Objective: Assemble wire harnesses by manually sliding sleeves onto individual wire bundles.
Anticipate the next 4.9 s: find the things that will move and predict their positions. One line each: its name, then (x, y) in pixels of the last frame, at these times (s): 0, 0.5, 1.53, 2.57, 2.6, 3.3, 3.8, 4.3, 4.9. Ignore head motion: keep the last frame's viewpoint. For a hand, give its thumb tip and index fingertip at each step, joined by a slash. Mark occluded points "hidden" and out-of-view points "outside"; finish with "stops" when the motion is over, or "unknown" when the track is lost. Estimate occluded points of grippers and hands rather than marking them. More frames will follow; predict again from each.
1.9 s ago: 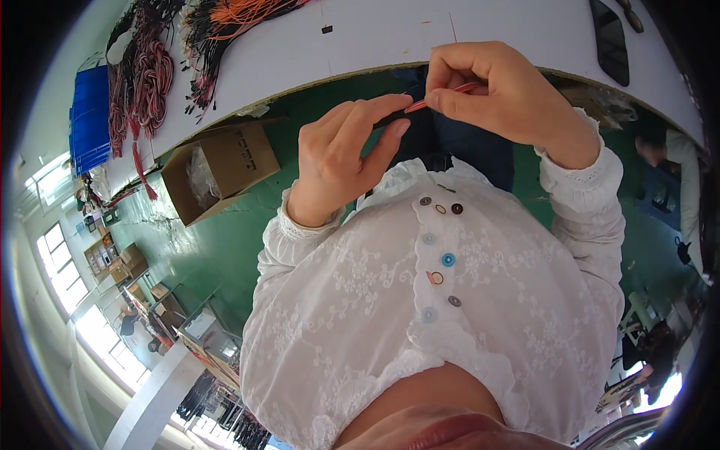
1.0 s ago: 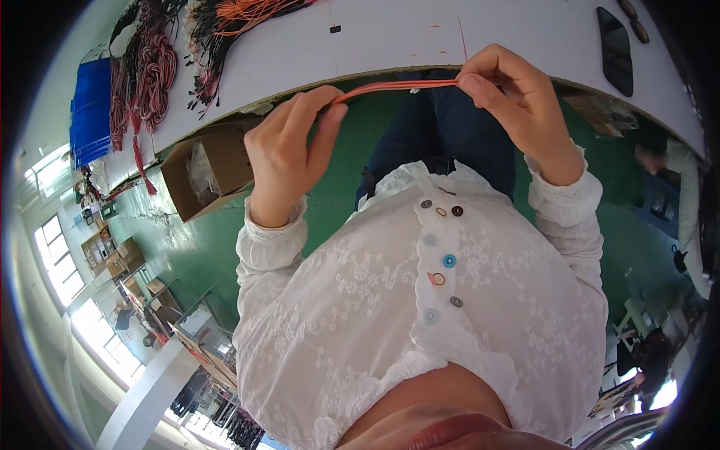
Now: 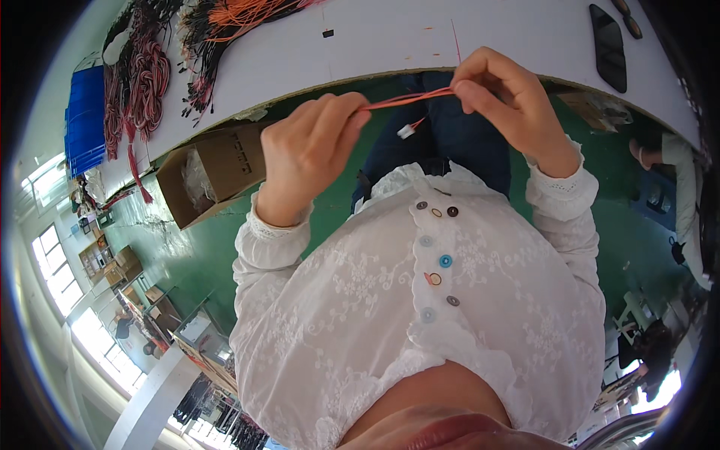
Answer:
orange and pink wire harness with black sleeve: (399, 100) (399, 115) (389, 105) (300, 179) (308, 175) (330, 212) (396, 158) (342, 129) outside
left hand: (370, 109)/(362, 103) (396, 120)/(390, 108) (374, 119)/(373, 105) (159, 169)/(173, 148) (162, 169)/(176, 149) (265, 179)/(260, 166) (398, 171)/(379, 169) (321, 163)/(308, 155) unknown
right hand: (456, 92)/(455, 88) (421, 117)/(415, 102) (437, 109)/(430, 101) (449, 112)/(427, 112) (448, 111)/(425, 110) (425, 112)/(402, 116) (556, 51)/(540, 33) (575, 22)/(551, 3) outside/(417, 6)

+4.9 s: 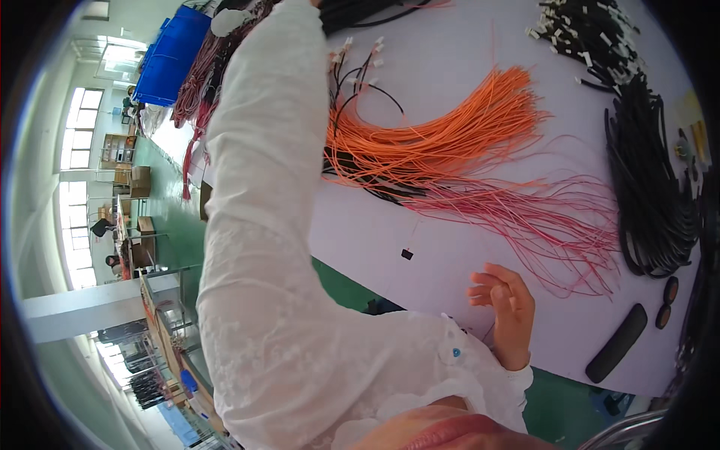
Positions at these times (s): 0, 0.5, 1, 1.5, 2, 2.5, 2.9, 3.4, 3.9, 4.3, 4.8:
orange and pink wire harness with black sleeve: (377, 20) (342, 37) hidden hidden hidden hidden hidden hidden hidden hidden hidden
orange wire bundle with connector: (388, 99) (397, 105) (373, 313) (398, 315) (436, 338) (418, 346) (412, 336) (443, 333) (477, 367) (477, 386) (496, 375)
pink wire bundle with black end: hidden hidden hidden hidden (375, 168) (400, 191) (442, 271) (407, 304) (460, 340) (467, 356) (467, 362)
left hand: outside (379, 104)/(394, 95) (350, 332)/(353, 328) (338, 318)/(335, 314) (340, 167)/(342, 154) (349, 187)/(349, 182) (374, 338)/(379, 323) (316, 302)/(318, 303) (465, 247)/(482, 238) (504, 348)/(516, 337) (504, 363)/(515, 356)
right hand: (501, 282)/(489, 264) (494, 279)/(482, 264) (408, 233)/(384, 234) (499, 256)/(484, 257) (478, 300)/(466, 299) (452, 304)/(437, 306) (454, 297)/(437, 289) (510, 300)/(499, 298) (518, 326)/(503, 328) (515, 365)/(496, 365) (499, 369)/(482, 357)

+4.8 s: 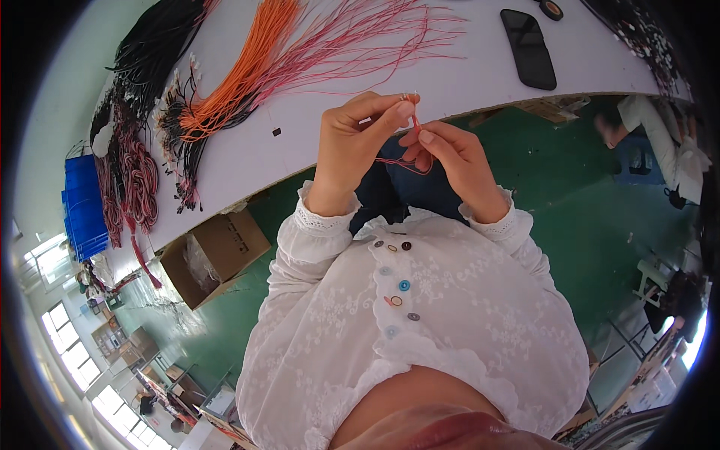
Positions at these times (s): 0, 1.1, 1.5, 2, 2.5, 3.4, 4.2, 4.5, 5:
orange wire bundle with connector: (417, 129) (490, 125) (486, 133) (475, 124) (386, 174) (354, 177) (307, 188) (332, 218) (311, 199)
pink wire bundle with black end: (403, 163) (458, 133) (456, 137) (456, 137) hidden hidden (333, 172) (319, 168) (322, 193)
black sleeve tube: hidden hidden outside (427, 137) (355, 162) (329, 195) (270, 241) (268, 224) (280, 220)
left hand: (405, 109)/(410, 99) (481, 78)/(486, 71) outside (378, 177)/(376, 150) (348, 173)/(357, 153) (345, 193)/(346, 177) (256, 219)/(255, 207) (276, 221)/(279, 206) (288, 208)/(287, 200)
right hand: (426, 133)/(405, 142) (492, 95)/(483, 93) (506, 99)/(493, 98) (496, 86)/(484, 93) (394, 172)/(378, 173) (375, 181)/(345, 157) (370, 164)/(367, 163) (370, 153)/(369, 144) (348, 192)/(325, 173)

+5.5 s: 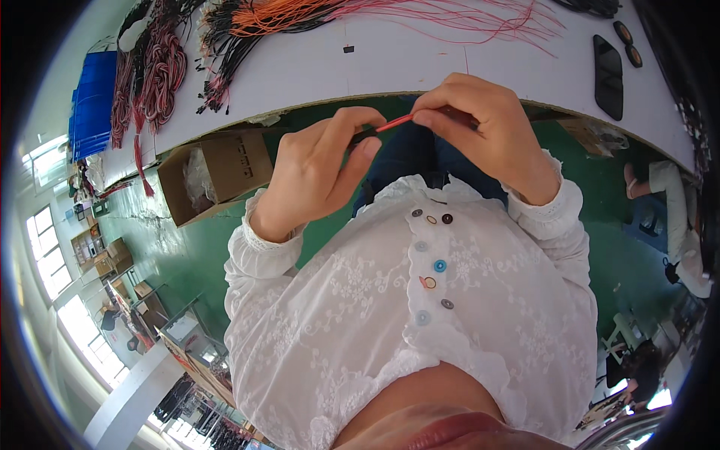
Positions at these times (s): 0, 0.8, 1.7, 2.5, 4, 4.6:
orange wire bundle with connector: (395, 123) hidden (419, 116) (424, 113) hidden (430, 117)
pink wire bundle with black end: (402, 119) hidden hidden (424, 107) hidden hidden
black sleeve tube: (362, 136) hidden (393, 126) hidden (407, 115) (401, 119)
left hand: (376, 141)/(377, 120) (397, 118)/(399, 109) (403, 121)/(405, 115) (386, 122)/(388, 119) (407, 123)/(414, 109) (397, 127)/(401, 114)
right hand: (424, 117)/(422, 112) (422, 116)/(416, 102) (438, 117)/(435, 106) (467, 119)/(461, 106) (451, 115)/(448, 106) (459, 123)/(452, 109)

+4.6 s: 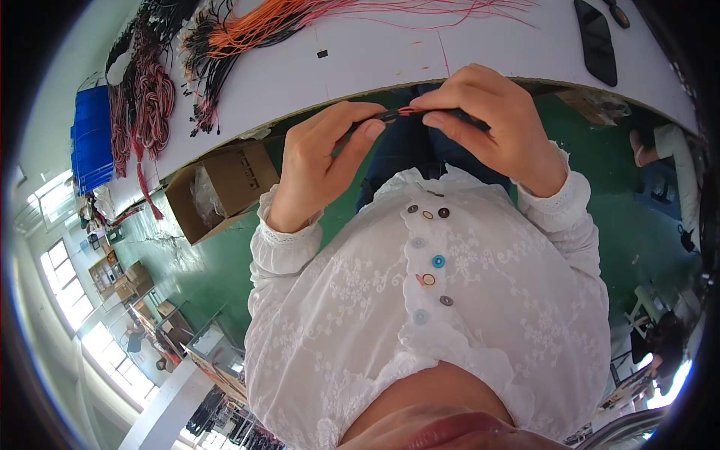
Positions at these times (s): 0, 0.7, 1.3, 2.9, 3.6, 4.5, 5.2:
orange wire bundle with connector: (405, 111) hidden hidden hidden (405, 145) (435, 138) (489, 156)
pink wire bundle with black end: hidden hidden hidden (440, 101) (395, 136) (425, 135) hidden
black sleeve tube: (377, 118) (390, 123) (398, 134) (337, 209) hidden (430, 176) (408, 201)
left hand: (374, 127)/(376, 114) (393, 130)/(393, 113) (392, 131)/(393, 115) (207, 220)/(212, 209) (407, 169)/(419, 157) (429, 162)/(431, 154) (420, 200)/(404, 195)
right hand: (436, 113)/(425, 100) (438, 115)/(433, 105) (426, 121)/(421, 110) (422, 142)/(402, 136) (433, 158)/(425, 151) (446, 134)/(434, 134) (569, 130)/(573, 153)

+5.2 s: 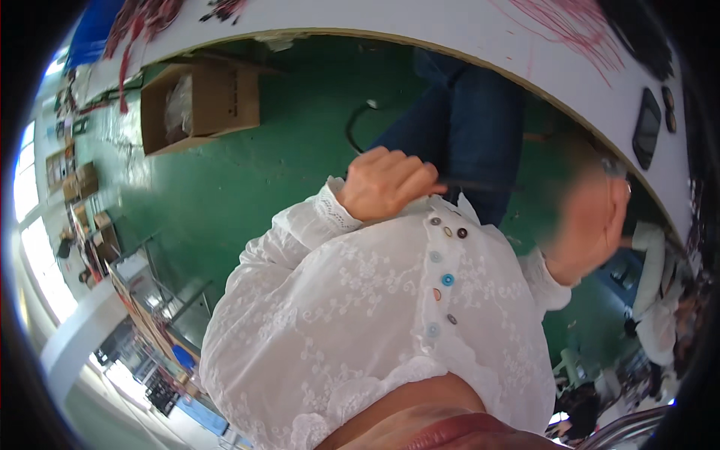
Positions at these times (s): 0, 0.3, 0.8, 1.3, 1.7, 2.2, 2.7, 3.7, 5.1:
orange wire bundle with connector: (550, 174) (573, 198) hidden hidden hidden hidden hidden hidden hidden
black sleeve tube: (444, 183) (431, 177) hidden hidden outside hidden hidden hidden hidden
orange wire bundle with connector: hidden hidden hidden hidden hidden outside outside (467, 122) (449, 73)
pink wire bundle with black end: hidden hidden hidden hidden hidden hidden hidden outside (413, 34)
left hand: (436, 188)/(422, 176) (418, 179)/(405, 164) unknown
right hand: (622, 187)/(615, 208) (651, 195)/(643, 211) (572, 83)/(552, 70) (562, 69)/(544, 67) (566, 65)/(546, 65) (567, 59)/(548, 53) (438, 11)/(391, 20) (519, 62)/(498, 60) (506, 14)/(492, 5)

